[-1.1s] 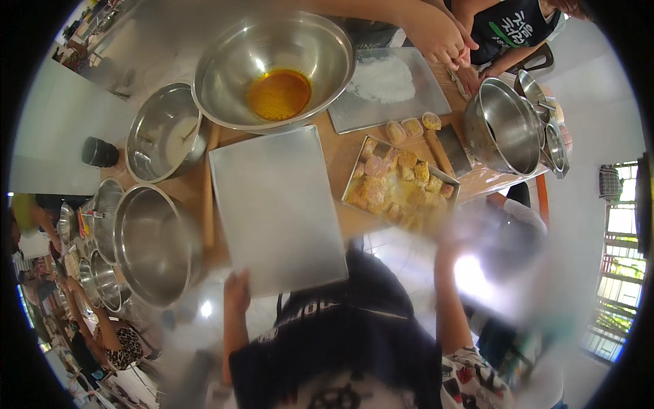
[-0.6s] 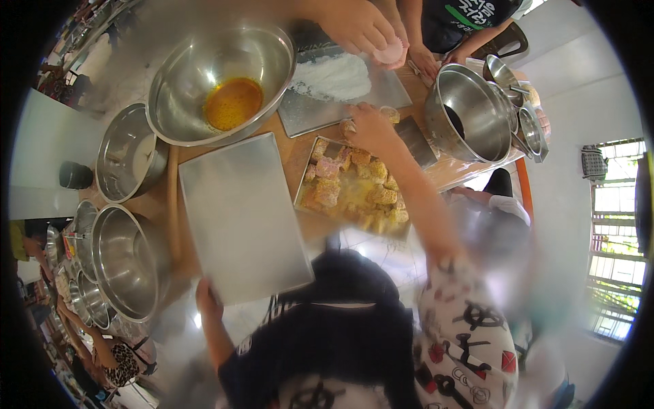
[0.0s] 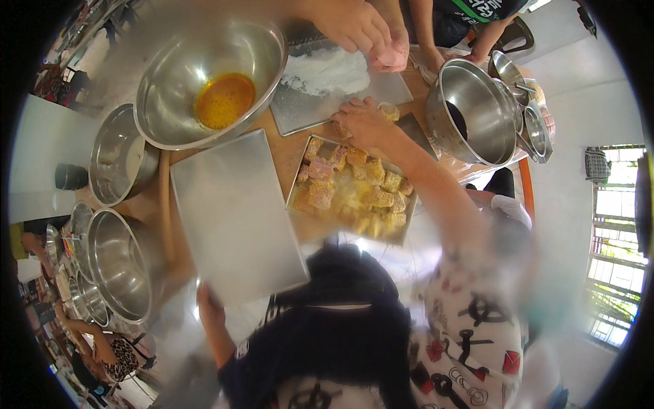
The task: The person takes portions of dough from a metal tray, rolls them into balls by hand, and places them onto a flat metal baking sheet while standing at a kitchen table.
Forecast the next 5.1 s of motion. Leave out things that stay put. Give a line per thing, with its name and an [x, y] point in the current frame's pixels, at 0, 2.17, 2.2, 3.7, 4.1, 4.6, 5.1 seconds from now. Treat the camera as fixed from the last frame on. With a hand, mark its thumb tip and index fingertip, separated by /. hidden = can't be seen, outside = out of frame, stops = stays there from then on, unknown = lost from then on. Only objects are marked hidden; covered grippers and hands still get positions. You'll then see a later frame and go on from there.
pink-wrapped pastry with yellow center: [342, 127] [179, 172] [179, 172] [179, 172] [179, 172] [179, 173] [186, 171]
left hand: [202, 287]/[204, 278] [214, 283]/[212, 282] [214, 285]/[211, 283] [204, 259]/[188, 247] [187, 207]/[169, 192] [189, 176]/[172, 160] [192, 175]/[179, 154]
right hand: [348, 137]/[336, 121] [198, 208]/[184, 181] [203, 215]/[185, 187] [374, 140]/[368, 113] [368, 133]/[369, 116] [390, 124]/[387, 103] [354, 243]/[324, 203]

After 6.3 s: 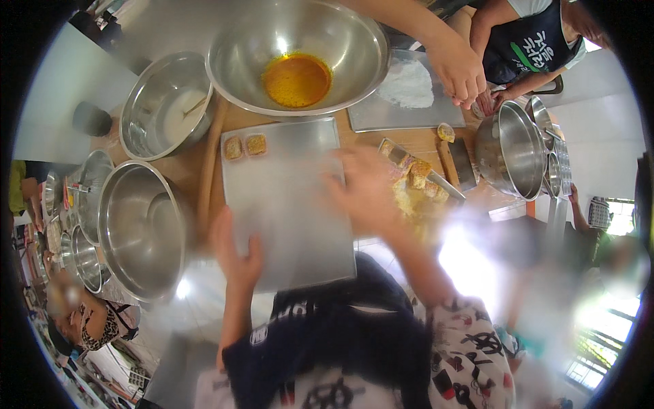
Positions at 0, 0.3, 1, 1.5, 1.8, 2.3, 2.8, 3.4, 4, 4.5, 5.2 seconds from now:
white-wrapped pastry with yellow center: [446, 133] [446, 133] [444, 132] [444, 131] [445, 128] [417, 155] [282, 145] [285, 139] stops
left hand: [250, 236]/[229, 211] [266, 233]/[248, 207] [269, 251]/[245, 231] [267, 252]/[239, 229] [264, 253]/[237, 232] [263, 248]/[236, 226] [247, 259]/[218, 241] [263, 247]/[241, 224] [378, 203]/[384, 184] [376, 189]/[379, 165] [369, 177]/[369, 157]
right hand: [329, 177]/[337, 156] [438, 143]/[456, 135] [432, 132]/[452, 121] [433, 134]/[454, 121] [437, 128]/[454, 114] [414, 165]/[424, 134] [289, 159]/[275, 131] [330, 221]/[326, 197] [442, 216]/[447, 206] [452, 206]/[458, 195] [446, 204]/[451, 195]

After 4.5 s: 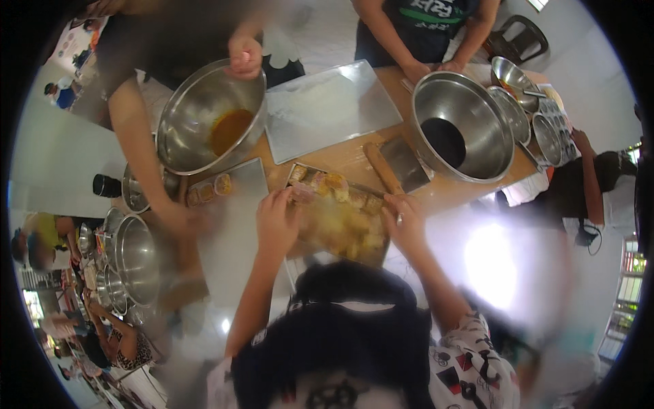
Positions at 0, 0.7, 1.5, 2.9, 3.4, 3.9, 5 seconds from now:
golden-brown crumb-coated dough piece: hidden [301, 218] [301, 218] [280, 213] [280, 213] hidden hidden
left hand: [298, 212]/[290, 190] [292, 202]/[286, 185] [278, 239]/[272, 228] [287, 219]/[270, 195] [289, 220]/[271, 196] [304, 213]/[298, 186] [297, 220]/[287, 201]
right hand: [387, 213]/[388, 199] [372, 213]/[373, 202] [332, 220]/[329, 213] [315, 234]/[313, 220] [330, 218]/[329, 200] [339, 222]/[339, 210] [380, 208]/[380, 190]

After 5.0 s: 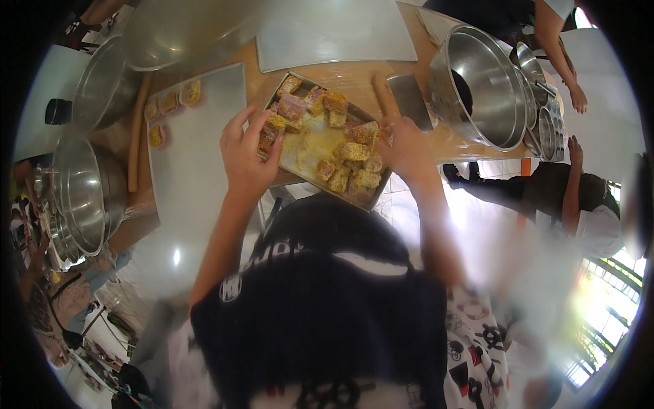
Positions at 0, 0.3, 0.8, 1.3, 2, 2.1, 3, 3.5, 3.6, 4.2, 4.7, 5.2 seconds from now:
left hand: [277, 139]/[270, 112] [275, 149]/[271, 131] [259, 156]/[253, 138] [270, 156]/[256, 128] [271, 165]/[257, 133] [272, 164]/[256, 132] [270, 165]/[254, 133] [266, 158]/[255, 144] [268, 158]/[259, 144] [272, 139]/[264, 117] [276, 154]/[279, 134] [287, 148]/[285, 130]
right hand: [379, 141]/[382, 121] [328, 168]/[320, 159] [349, 136]/[342, 125] [312, 151]/[311, 140] [303, 161]/[298, 150] [306, 160]/[293, 148] [313, 173]/[302, 168] [278, 133]/[273, 126] [276, 132]/[269, 126] [298, 97]/[290, 93] [301, 92]/[297, 89] [297, 95]/[294, 96]

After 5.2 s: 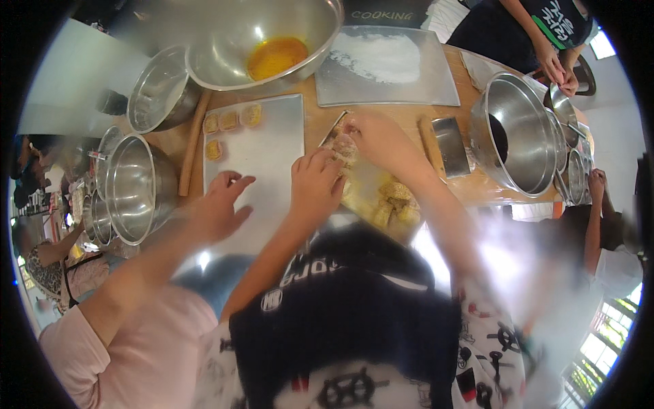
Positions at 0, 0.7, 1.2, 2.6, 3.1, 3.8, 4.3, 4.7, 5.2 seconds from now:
pink crumb-coated dough piece: [344, 146] hidden hidden hidden [363, 176] [366, 179] [368, 181] [380, 189] [376, 204]
left hand: [338, 180]/[338, 164] [353, 156]/[333, 139] [349, 172]/[343, 142] [369, 187]/[371, 175] [341, 182]/[337, 161] [322, 181]/[318, 164] [317, 193]/[314, 178] [270, 200]/[264, 187] [257, 196]/[249, 182]
right hand: [352, 134]/[349, 133] [348, 127]/[343, 125] [346, 144]/[339, 141] [401, 170]/[397, 160] [397, 178]/[396, 167] [366, 175]/[367, 166] [368, 187]/[374, 172] [373, 197]/[384, 179] [370, 210]/[374, 192]

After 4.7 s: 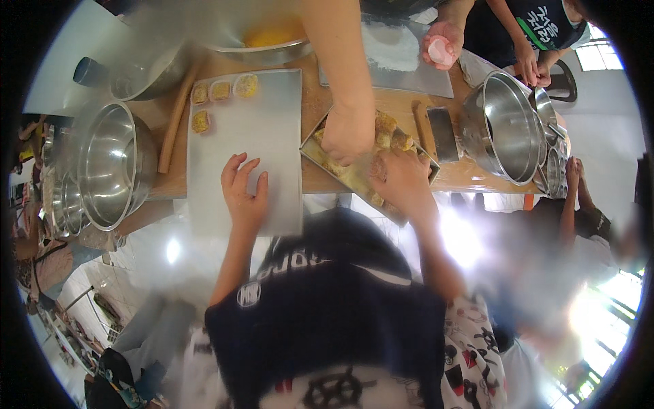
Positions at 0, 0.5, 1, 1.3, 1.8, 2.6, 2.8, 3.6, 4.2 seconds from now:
pink crumb-coated dough piece: [379, 169] [377, 183] [369, 191] [277, 170] hidden hidden hidden [272, 153] [272, 153]
pink and yellow dough piece: hidden hidden hidden hidden hidden hidden hidden [290, 131] [250, 150]
yellow crumb-coated dough piece: hidden hidden hidden hidden hidden hidden hidden [340, 191] [264, 182]
left hand: [263, 176]/[258, 162] [250, 171]/[243, 155] [243, 180]/[234, 162] [243, 167]/[237, 147] [240, 169]/[239, 147] [307, 136]/[321, 121] [313, 141]/[328, 129] [278, 137]/[279, 122] [244, 147]/[230, 129]
right hand: [372, 176]/[382, 159] [370, 189]/[375, 171] [364, 201]/[365, 182] [280, 177]/[278, 161] [274, 160]/[269, 138] [399, 182]/[407, 165] [394, 180]/[399, 164] [337, 205]/[351, 187] [264, 185]/[278, 182]

